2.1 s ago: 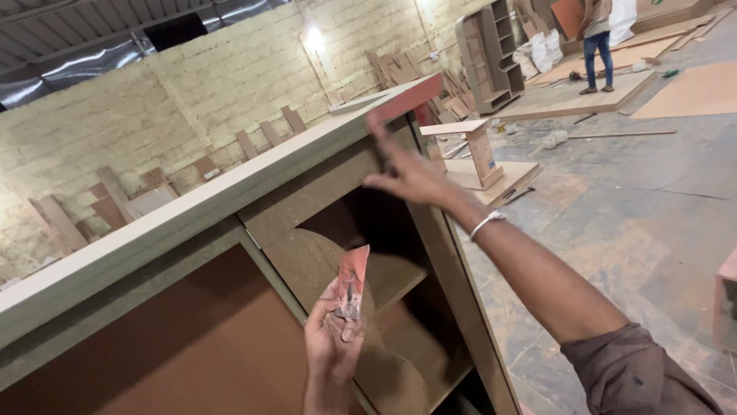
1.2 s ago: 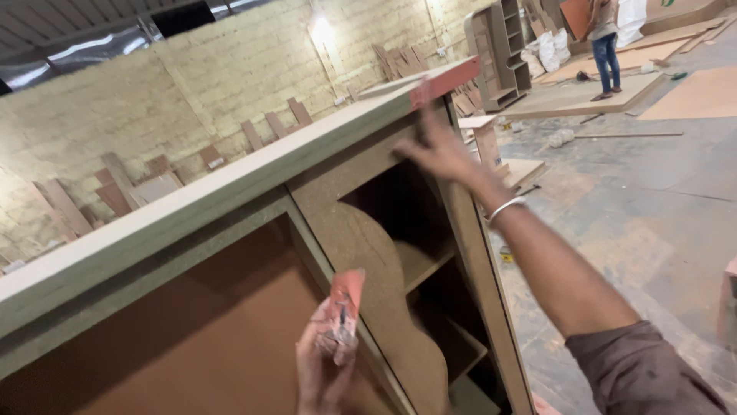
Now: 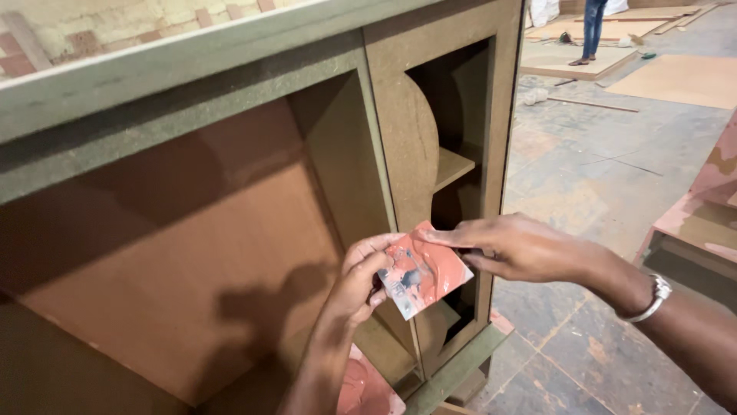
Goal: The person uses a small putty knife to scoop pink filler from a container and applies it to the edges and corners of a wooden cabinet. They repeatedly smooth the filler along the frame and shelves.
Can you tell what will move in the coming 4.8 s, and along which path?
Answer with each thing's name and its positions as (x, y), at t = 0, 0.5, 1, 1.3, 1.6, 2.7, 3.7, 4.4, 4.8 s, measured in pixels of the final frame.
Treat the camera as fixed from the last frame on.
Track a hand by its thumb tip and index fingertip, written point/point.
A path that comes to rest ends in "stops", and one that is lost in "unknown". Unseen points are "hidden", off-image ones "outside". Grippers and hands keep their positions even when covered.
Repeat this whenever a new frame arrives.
small flat putty knife smeared with pink filler: (421, 271) (362, 171) (311, 190) (283, 197) (250, 191) (257, 273) outside outside (236, 400)
left hand: (389, 258)/(410, 243) (335, 183)/(356, 164) (285, 201)/(312, 172) (256, 210)/(281, 181) (224, 208)/(246, 179) (239, 290)/(259, 264) outside outside (202, 406)/(221, 386)
right hand: (468, 263)/(427, 233) (440, 74)/(443, 28) (377, 62)/outside (387, 14)/outside (271, 77)/outside (235, 140)/(256, 25) outside outside outside

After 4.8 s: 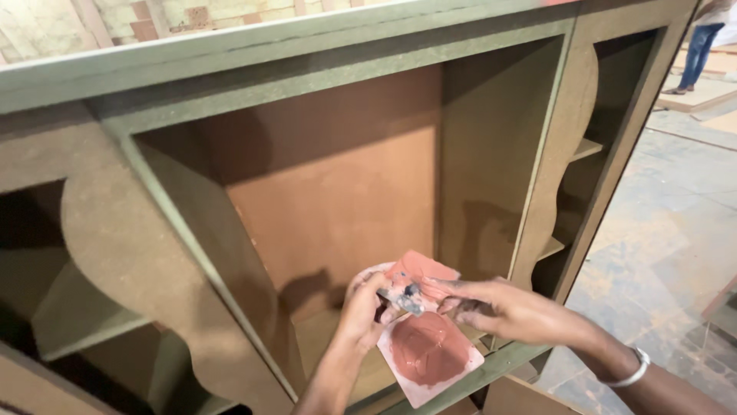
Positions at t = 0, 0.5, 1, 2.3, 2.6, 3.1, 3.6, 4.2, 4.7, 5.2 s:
small flat putty knife smeared with pink filler: (417, 284) (393, 243) (396, 251) (312, 395) (332, 389) (371, 353) (337, 290) (301, 302) (202, 360) outside
left hand: (389, 282)/(402, 271) (373, 250)/(388, 232) (375, 254)/(391, 237) (278, 375)/(306, 352) (303, 364)/(327, 348) (339, 333)/(359, 320) (307, 291)/(333, 268) (271, 301)/(302, 277) (169, 356)/(206, 327) outside/(163, 395)
right hand: (460, 321)/(424, 282) (508, 44)/outside (543, 34)/outside (326, 394)/(277, 355) (377, 374)/(347, 339) (394, 376)/(361, 343) (418, 59)/(476, 4) (439, 46)/outside (169, 172)/(156, 84) outside

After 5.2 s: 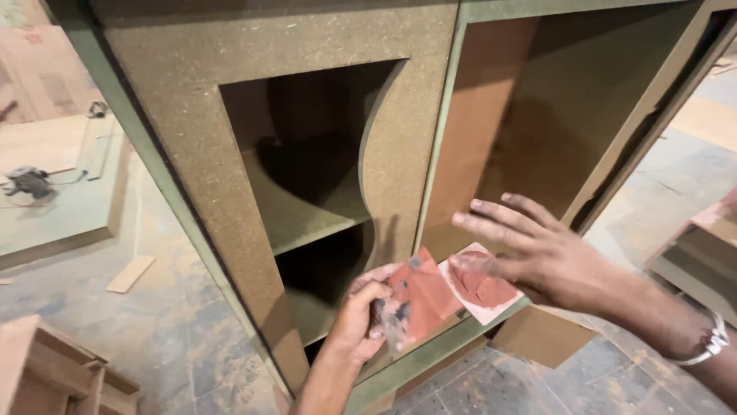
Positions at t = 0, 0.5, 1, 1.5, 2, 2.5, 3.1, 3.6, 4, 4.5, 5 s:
small flat putty knife smeared with pink filler: (415, 302) (453, 300) (437, 233) (442, 229) (397, 254) (322, 336) (333, 368) (354, 312) (364, 274) (329, 287) (232, 336)
left hand: (387, 291)/(409, 270) (421, 279)/(438, 268) (412, 233)/(427, 216) (416, 225)/(428, 206) (371, 244)/(384, 228) (286, 327)/(313, 298) (296, 355)/(329, 326) (323, 293)/(343, 285) (330, 273)/(353, 252) (295, 285)/(319, 259) (191, 336)/(230, 303)
right hand: (505, 272)/(452, 261) (497, 281)/(468, 249) (537, 221)/(512, 182) (530, 31)/outside outside (329, 245)/(276, 222) (395, 392)/(344, 330) (412, 389)/(362, 331) (474, 79)/outside outside (322, 16)/outside

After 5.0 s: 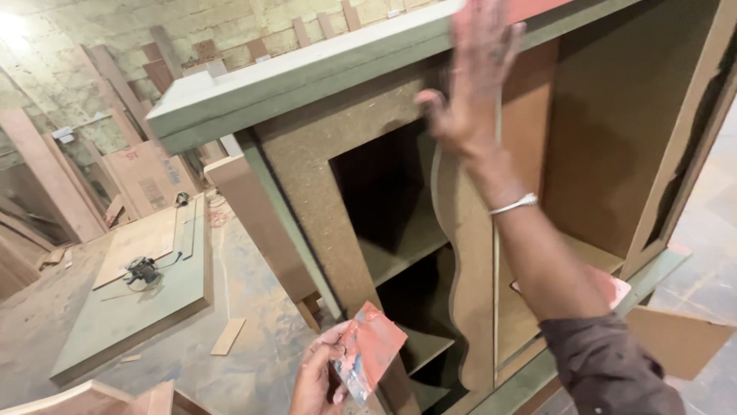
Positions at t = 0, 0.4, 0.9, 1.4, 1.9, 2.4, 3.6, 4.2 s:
small flat putty knife smeared with pink filler: (367, 350) (325, 410) outside (432, 397) (425, 366) (390, 357) (274, 391) (255, 408)
left hand: (337, 352)/(359, 324) (294, 410)/(317, 376) (335, 409)/(361, 381) (395, 380)/(411, 357) (391, 355)/(406, 342) (358, 355)/(378, 331) (238, 393)/(267, 360) outside/(250, 376)
right hand: (416, 92)/(467, 9) (299, 310)/(241, 271) (380, 414)/(345, 350) (490, 380)/(449, 342) (488, 403)/(441, 381) (429, 82)/(486, 19) (231, 179)/(266, 55) (225, 175)/(265, 65)

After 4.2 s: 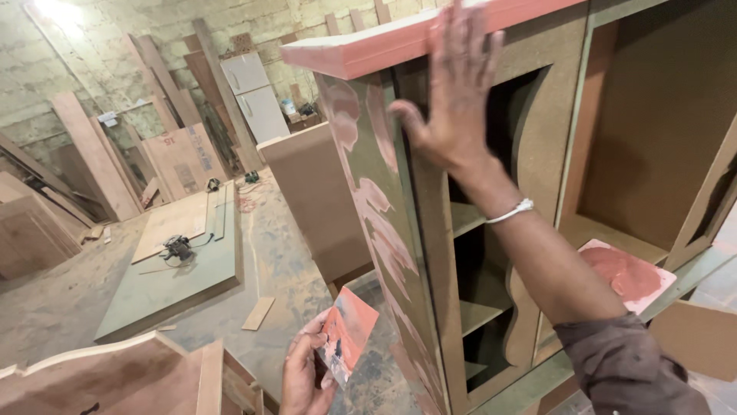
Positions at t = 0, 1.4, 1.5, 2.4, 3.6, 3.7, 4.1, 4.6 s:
small flat putty knife smeared with pink filler: (347, 334) outside outside outside outside outside outside outside
left hand: (319, 336)/(339, 309) (693, 312)/(708, 312) (702, 312)/(723, 309) (733, 303)/outside outside outside outside outside
right hand: (375, 105)/(433, 7) outside/(728, 283) outside/(727, 297) outside outside outside outside outside

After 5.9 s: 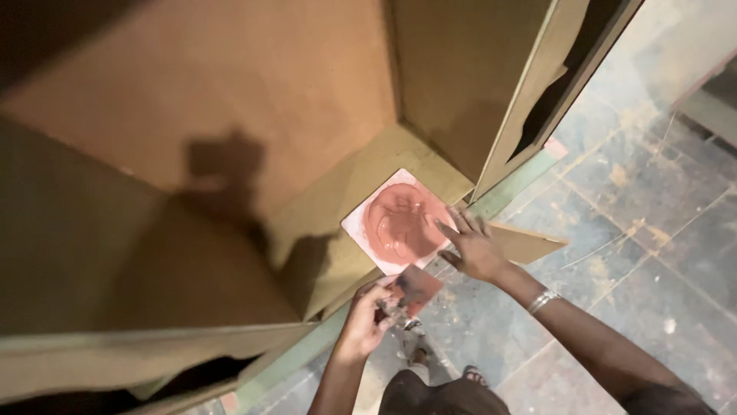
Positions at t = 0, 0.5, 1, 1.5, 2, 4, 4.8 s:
small flat putty knife smeared with pink filler: (410, 293) (510, 290) (554, 292) (564, 255) (643, 207) hidden hidden
left hand: (387, 290)/(401, 276) (481, 296)/(491, 277) (525, 288)/(535, 279) (523, 223)/(547, 209) (620, 172)/(636, 173) outside outside
right hand: (444, 258)/(437, 220) (618, 328)/(596, 277) (626, 339)/(631, 258) (646, 281)/(660, 211) (707, 264)/(671, 201) outside outside

